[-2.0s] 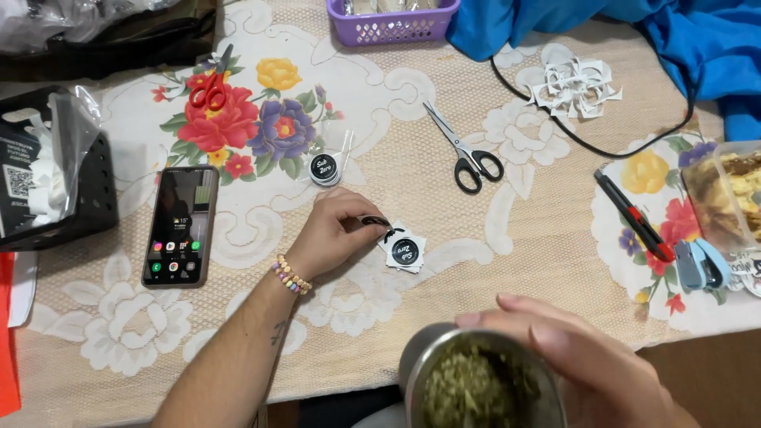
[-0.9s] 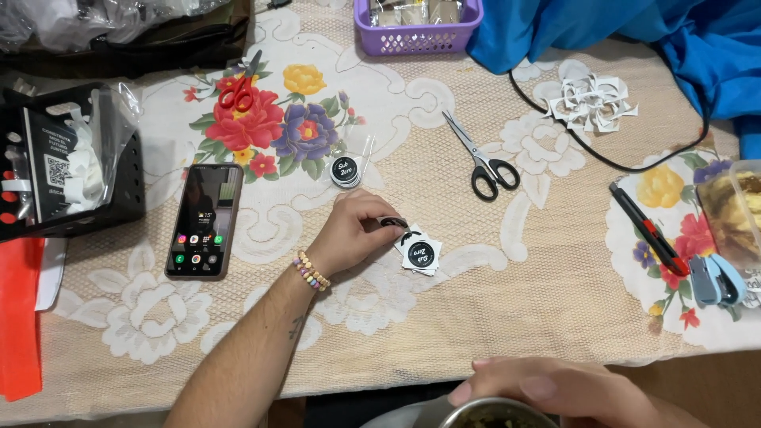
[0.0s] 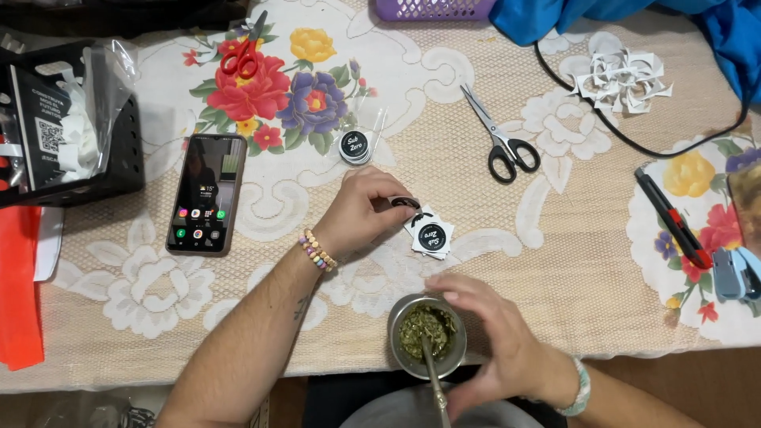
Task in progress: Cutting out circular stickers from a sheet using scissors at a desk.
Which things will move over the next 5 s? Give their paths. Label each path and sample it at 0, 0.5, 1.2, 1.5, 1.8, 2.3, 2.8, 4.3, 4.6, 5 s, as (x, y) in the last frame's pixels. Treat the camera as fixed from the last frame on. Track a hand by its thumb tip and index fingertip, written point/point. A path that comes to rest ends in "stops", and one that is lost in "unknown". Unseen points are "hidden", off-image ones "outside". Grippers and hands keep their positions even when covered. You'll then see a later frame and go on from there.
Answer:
black-handled scissors: (498, 137) (495, 134) (466, 162) (459, 178) (462, 171) (462, 177) stops
round black sticker on white backing: (404, 202) (398, 186) (419, 121) (430, 123) (442, 142) (442, 146) (443, 147) (449, 156) stops
left hand: (418, 212)/(413, 208) (409, 194)/(411, 183) (423, 123)/(424, 138) (436, 124)/(435, 127) (456, 144)/(453, 148) (451, 146)/(447, 154) (451, 149)/(448, 157) (461, 153)/(459, 152) stops
right hand: (450, 424)/(446, 294) (505, 163)/(501, 135) (438, 199)/(451, 175) (427, 204)/(440, 189) (429, 189)/(440, 180) (431, 196)/(443, 188) (431, 193)/(444, 188) (440, 192)/(455, 192) stops

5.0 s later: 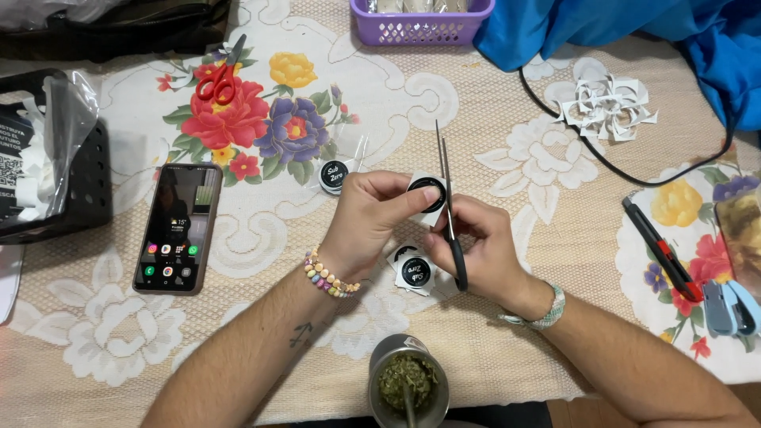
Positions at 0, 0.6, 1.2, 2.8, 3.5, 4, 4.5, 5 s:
black-handled scissors: (449, 216) (448, 215) (447, 218) (445, 217) (468, 208) (462, 205) (459, 207) (451, 212)
round black sticker on white backing: (426, 195) (423, 194) (422, 196) (419, 195) (444, 182) (440, 180) (440, 180) (425, 183)
right hand: (423, 235)/(438, 232) (422, 236)/(435, 233) (421, 240)/(432, 235) (421, 241)/(435, 238) (438, 231)/(450, 227) (436, 231)/(448, 228) (432, 228)/(440, 227) (420, 229)/(434, 228)

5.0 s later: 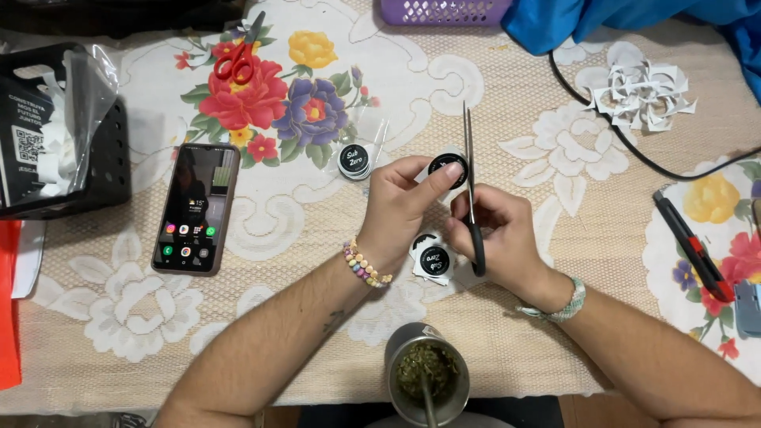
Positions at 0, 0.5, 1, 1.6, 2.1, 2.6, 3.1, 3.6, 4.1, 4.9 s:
black-handled scissors: (472, 202) (470, 202) (470, 200) (471, 200) (472, 198) (480, 198) (504, 199) (507, 204) (504, 204) (512, 199)
round black sticker on white backing: (447, 171) (446, 173) (446, 171) (446, 172) (445, 171) (452, 174) (472, 161) (470, 172) (465, 173) (476, 164)
left hand: (460, 168)/(456, 167) (458, 171)/(455, 172) (460, 170)/(456, 168) (459, 171)/(454, 173) (452, 171)/(448, 171) (470, 174)/(465, 171) (490, 161)/(489, 165) (490, 176)/(487, 175) (486, 177)/(479, 178) (484, 162)/(490, 151)
right hand: (438, 219)/(453, 218) (439, 223)/(452, 218) (439, 220)/(452, 217) (440, 221)/(453, 218) (439, 219)/(452, 217) (451, 225)/(467, 220) (464, 224)/(482, 219) (466, 232)/(483, 229) (471, 233)/(487, 238) (477, 224)/(493, 227)

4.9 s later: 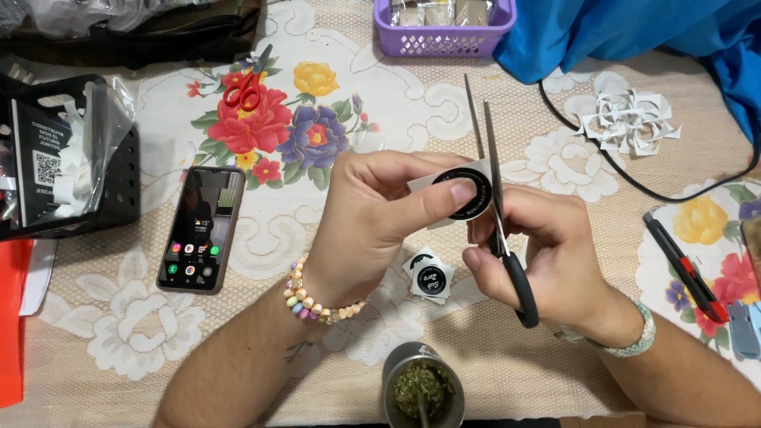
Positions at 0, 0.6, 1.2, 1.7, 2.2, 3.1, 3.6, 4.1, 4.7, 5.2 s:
black-handled scissors: (498, 224) (499, 224) (499, 224) (503, 227) (496, 215) (491, 218) (491, 215) (491, 219) (525, 176) (414, 226)
round black sticker on white backing: (460, 193) (459, 198) (452, 200) (450, 205) (453, 174) (450, 189) (447, 189) (440, 192) (436, 168) (371, 140)
left hand: (468, 191)/(473, 181) (468, 197)/(470, 186) (467, 201)/(465, 191) (465, 209)/(462, 193) (453, 165)/(465, 153) (467, 189)/(470, 191) (467, 189)/(466, 189) (462, 194)/(464, 187) (457, 173)/(458, 155) (388, 138)/(386, 132)
right hand: (466, 247)/(481, 250) (472, 251)/(485, 253) (480, 257)/(491, 259) (488, 262)/(509, 269) (468, 243)/(482, 246) (463, 245)/(476, 249) (467, 247)/(479, 249) (469, 252)/(483, 257) (476, 215)/(495, 208) (443, 243)/(436, 250)

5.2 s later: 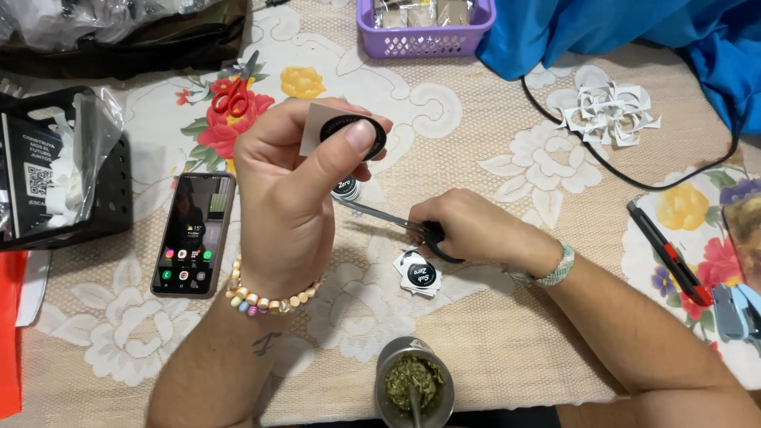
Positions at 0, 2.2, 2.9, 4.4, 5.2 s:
black-handled scissors: (404, 222) (589, 92) (478, 214) stops
round black sticker on white backing: (350, 136) hidden (431, 170) (426, 174) (441, 160)
left hand: (366, 132)/(365, 128) (531, 331)/(513, 366) (450, 161)/(455, 180) (449, 171)/(437, 190) (454, 161)/(457, 195)
right hand: (433, 238)/(427, 245) (543, 125)/(575, 105) (437, 241)/(462, 233) (442, 238)/(466, 241) (434, 239)/(459, 238)

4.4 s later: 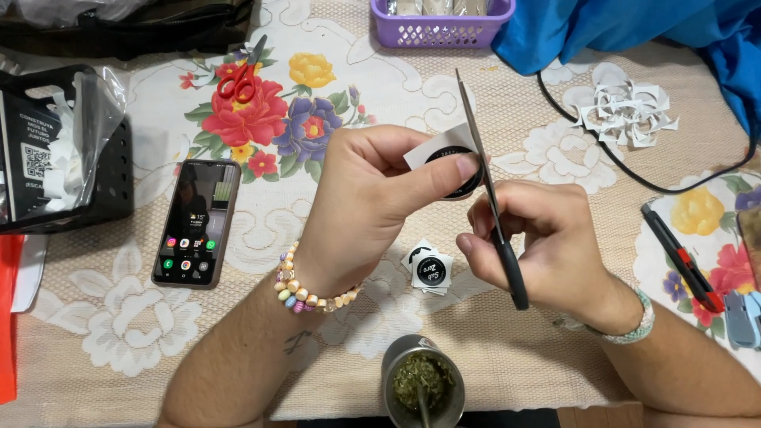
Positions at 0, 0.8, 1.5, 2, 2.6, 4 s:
round black sticker on white backing: (451, 170) (468, 155) (474, 164) (473, 162) (467, 156) (473, 169)
left hand: (476, 168)/(462, 187) (483, 157)/(483, 193) (488, 162)/(481, 216) (490, 161)/(489, 206) (487, 158)/(485, 188) (491, 171)/(491, 192)

